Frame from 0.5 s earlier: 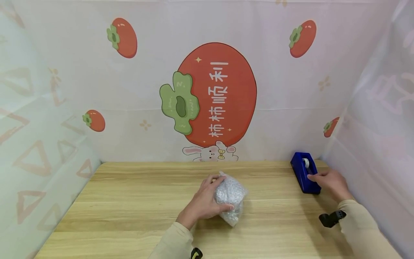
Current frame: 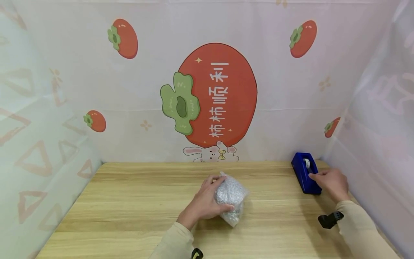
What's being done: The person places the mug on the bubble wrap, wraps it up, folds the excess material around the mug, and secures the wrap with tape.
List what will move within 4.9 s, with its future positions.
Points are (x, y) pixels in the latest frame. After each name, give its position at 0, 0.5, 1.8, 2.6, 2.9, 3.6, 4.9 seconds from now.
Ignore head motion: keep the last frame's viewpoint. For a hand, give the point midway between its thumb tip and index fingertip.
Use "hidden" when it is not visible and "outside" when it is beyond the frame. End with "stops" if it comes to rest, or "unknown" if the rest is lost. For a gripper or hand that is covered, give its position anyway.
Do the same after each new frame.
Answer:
strip of clear tape: hidden (312, 169) (314, 177) (316, 180) (316, 182) (316, 183) (320, 187)
right hand: (313, 181) (317, 178) (319, 183) (319, 190) (317, 194) (314, 185) (315, 184)

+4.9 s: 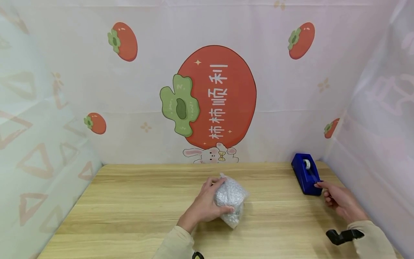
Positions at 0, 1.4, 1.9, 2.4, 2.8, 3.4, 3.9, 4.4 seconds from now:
strip of clear tape: (320, 188) (308, 190) (284, 185) (265, 184) (245, 184) (226, 187) stops
right hand: (315, 185) (300, 188) (281, 185) (261, 185) (242, 185) (223, 189) stops

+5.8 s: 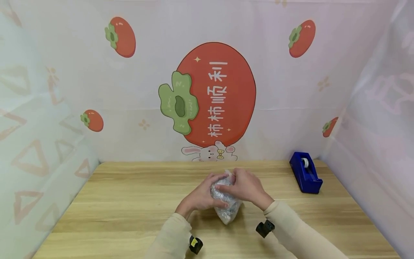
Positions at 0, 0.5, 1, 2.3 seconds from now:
right hand: (222, 188) (225, 189) (234, 188) unknown

